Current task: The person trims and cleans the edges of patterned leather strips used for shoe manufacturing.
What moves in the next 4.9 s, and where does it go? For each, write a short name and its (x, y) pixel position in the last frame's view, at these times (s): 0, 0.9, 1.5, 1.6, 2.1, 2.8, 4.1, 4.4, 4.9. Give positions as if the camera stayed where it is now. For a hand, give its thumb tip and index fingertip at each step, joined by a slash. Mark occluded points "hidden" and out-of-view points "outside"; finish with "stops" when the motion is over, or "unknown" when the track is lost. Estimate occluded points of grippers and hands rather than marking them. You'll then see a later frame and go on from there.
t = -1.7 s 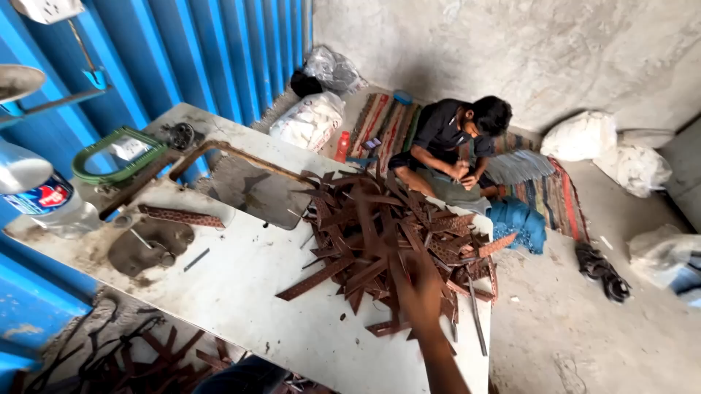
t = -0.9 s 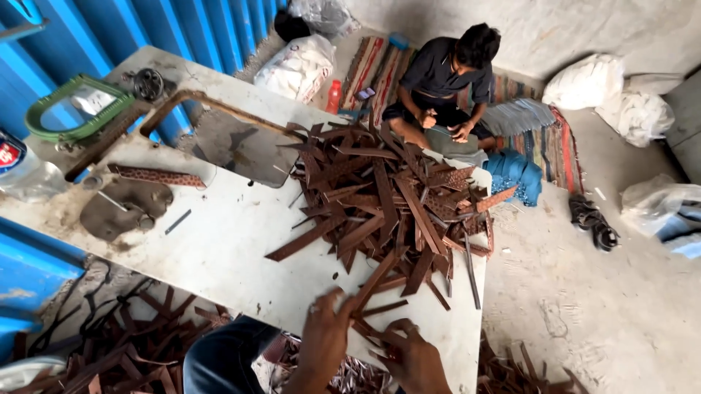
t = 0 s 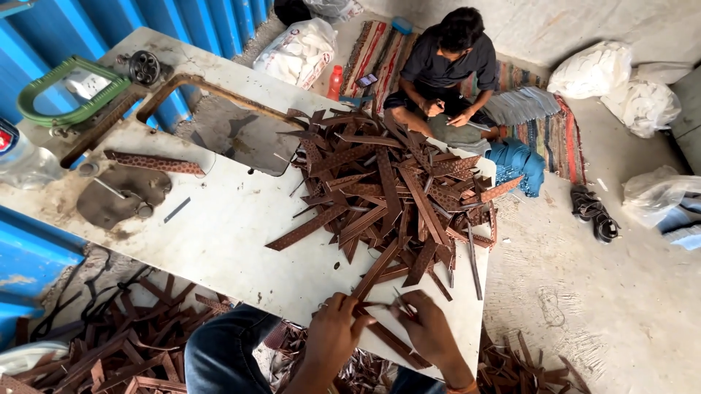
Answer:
small metal thread snips: (405, 305) (384, 315) (380, 311) (380, 313) (381, 317) (381, 315) hidden (392, 317) (374, 321)
left hand: (369, 316)/(352, 303) (360, 300)/(361, 299) (362, 304)/(362, 302) (364, 306)/(361, 305) (365, 305)/(362, 308) (366, 305)/(364, 309) (355, 317)/(356, 305) (350, 297)/(349, 300) (348, 299)/(349, 299)
right hand: (395, 310)/(395, 307) (379, 318)/(386, 304) (383, 316)/(384, 309) (383, 318)/(385, 309) (387, 322)/(388, 314) (383, 321)/(383, 313) (373, 311)/(374, 302) (381, 310)/(384, 301) (364, 325)/(366, 325)

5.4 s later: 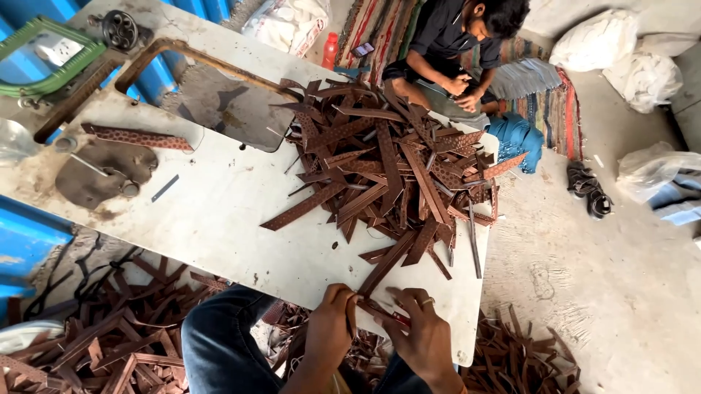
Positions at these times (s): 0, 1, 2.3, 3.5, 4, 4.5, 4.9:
brown V-shaped leather strap: (364, 295) (351, 301) (360, 306) hidden hidden (14, 335) (14, 335)
brown V-shaped leather strap: (391, 171) (391, 171) (391, 171) (391, 171) (391, 171) (353, 165) (348, 302)
small metal thread snips: (396, 317) (369, 303) (368, 302) hidden (420, 219) hidden hidden
right hand: (382, 312)/(387, 294) (374, 307)/(373, 296) (366, 307)/(369, 292) (303, 321)/(310, 301) (397, 218)/(391, 214) (348, 192)/(351, 173) (379, 342)/(370, 317)

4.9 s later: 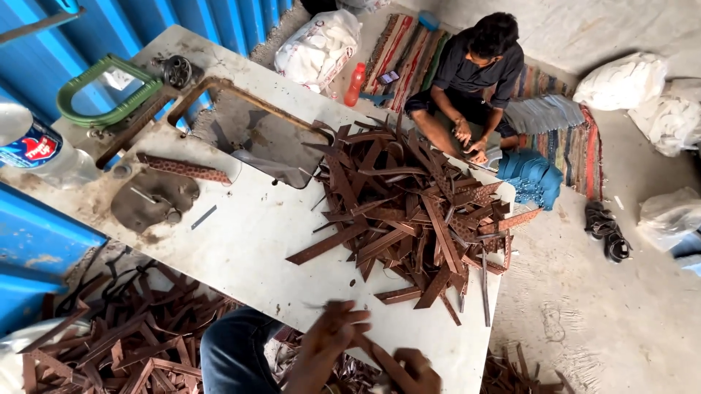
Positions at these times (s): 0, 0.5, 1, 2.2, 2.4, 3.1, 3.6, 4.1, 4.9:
brown V-shaped leather strap: (359, 337) (362, 312) (371, 314) stops
small metal thread snips: hidden hidden (401, 351) (384, 333) (380, 333) (378, 335) (379, 331) (380, 332) (382, 337)
left hand: (351, 337)/(354, 305) (358, 346)/(348, 355) (364, 333)/(363, 321) (365, 329)/(364, 328) (365, 333)/(362, 330) (360, 342)/(360, 330) (364, 332)/(361, 331) stops
right hand: (385, 373)/(378, 350) (406, 371)/(390, 346) (387, 349)/(391, 336) (387, 338)/(390, 324) (383, 338)/(384, 328) (384, 338)/(381, 329) (377, 338)/(392, 340) (380, 339)/(391, 339) (384, 329)/(389, 357)

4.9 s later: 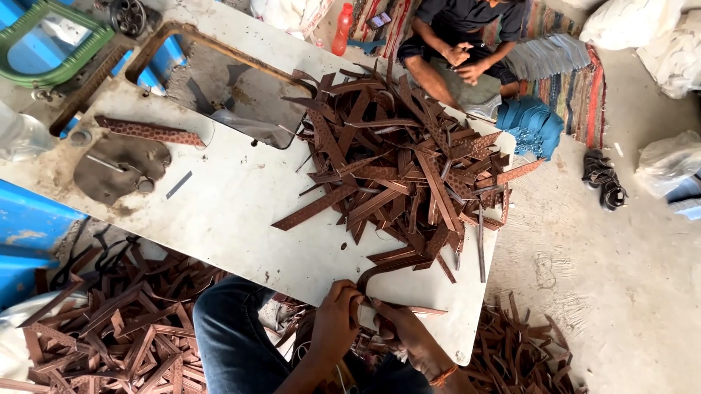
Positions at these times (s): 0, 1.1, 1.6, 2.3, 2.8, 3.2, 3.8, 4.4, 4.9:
right hand: (377, 299)/(381, 327) (380, 304)/(385, 330) (376, 307)/(392, 313) (378, 305)/(393, 307) (377, 304)/(394, 310) (379, 305)/(395, 303) (374, 309)/(393, 313) (374, 309)/(391, 313) (372, 310)/(385, 309)

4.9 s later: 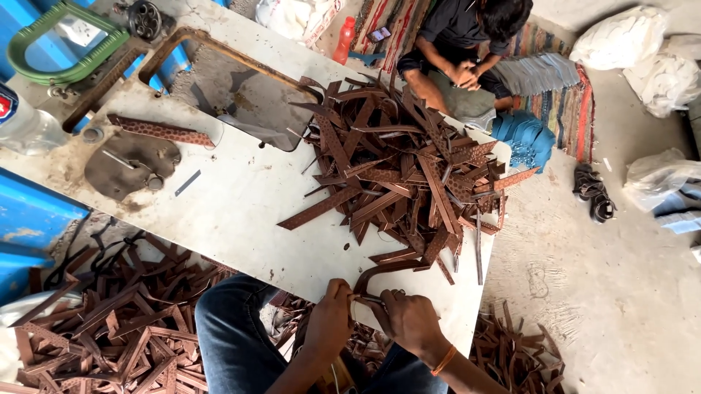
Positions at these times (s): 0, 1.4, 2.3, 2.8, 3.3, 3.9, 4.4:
brown V-shaped leather strap: (363, 285) (362, 288) (358, 291) (410, 294) (173, 337) hidden hidden
brown V-shaped leather strap: (323, 206) (323, 206) (323, 206) (323, 206) (323, 206) (328, 192) (360, 294)
small metal thread snips: (371, 300) (367, 301) (368, 314) (427, 310) (328, 307) (398, 312) (387, 305)
left hand: (351, 305)/(347, 299) (341, 302)/(340, 299) (339, 307)/(338, 306) (221, 310)/(222, 313) (328, 354)/(325, 346) (314, 219)/(312, 215) (362, 315)/(369, 304)
right hand: (373, 305)/(385, 305) (371, 307)/(377, 304) (366, 320)/(370, 316) (423, 312)/(416, 314) (316, 313)/(308, 287) (382, 307)/(378, 305) (371, 304)/(369, 290)

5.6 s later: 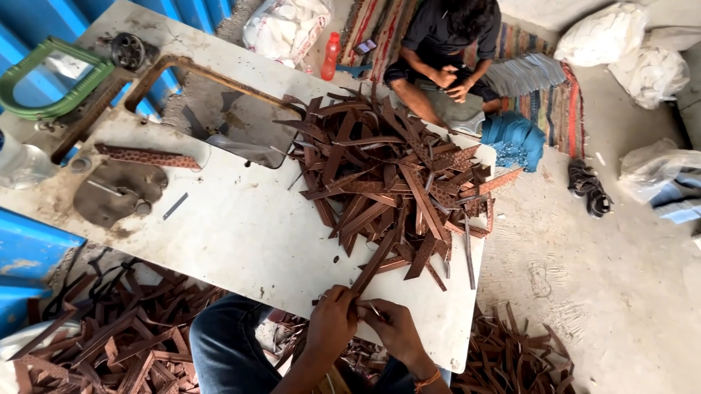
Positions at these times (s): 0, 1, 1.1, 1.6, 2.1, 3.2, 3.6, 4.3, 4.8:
left hand: (353, 310)/(355, 297) (350, 298)/(352, 299) (351, 298)/(352, 299) (350, 297)/(351, 300) (350, 298)/(351, 298) (345, 300)/(346, 299) (345, 304)/(344, 303) (340, 301)/(339, 301) (336, 300)/(337, 296)
right hand: (364, 311)/(362, 308) (364, 311)/(381, 318) (367, 312)/(381, 316) (366, 311)/(375, 313) (369, 311)/(379, 309) (361, 309)/(377, 316) (368, 312)/(378, 314) (361, 312)/(375, 311) (357, 309)/(371, 314)

